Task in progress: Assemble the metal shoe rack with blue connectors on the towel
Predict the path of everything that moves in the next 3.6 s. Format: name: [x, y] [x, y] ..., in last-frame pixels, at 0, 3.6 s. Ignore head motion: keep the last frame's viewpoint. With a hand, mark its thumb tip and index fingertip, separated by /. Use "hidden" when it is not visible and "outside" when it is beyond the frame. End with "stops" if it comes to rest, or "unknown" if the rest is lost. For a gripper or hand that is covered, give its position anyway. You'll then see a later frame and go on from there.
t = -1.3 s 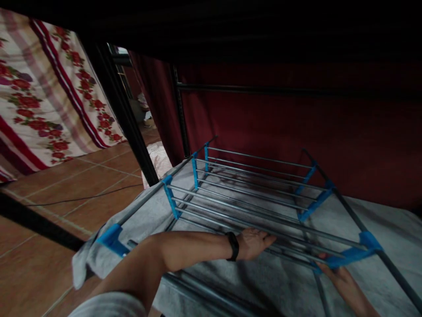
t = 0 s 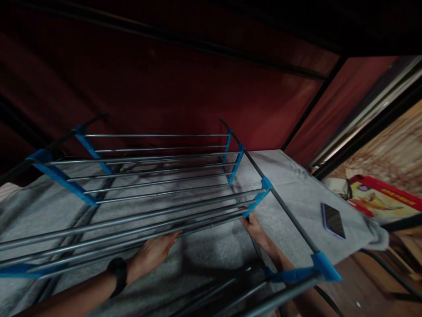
left hand: [174, 242]/[184, 234] [60, 284]/[63, 273]

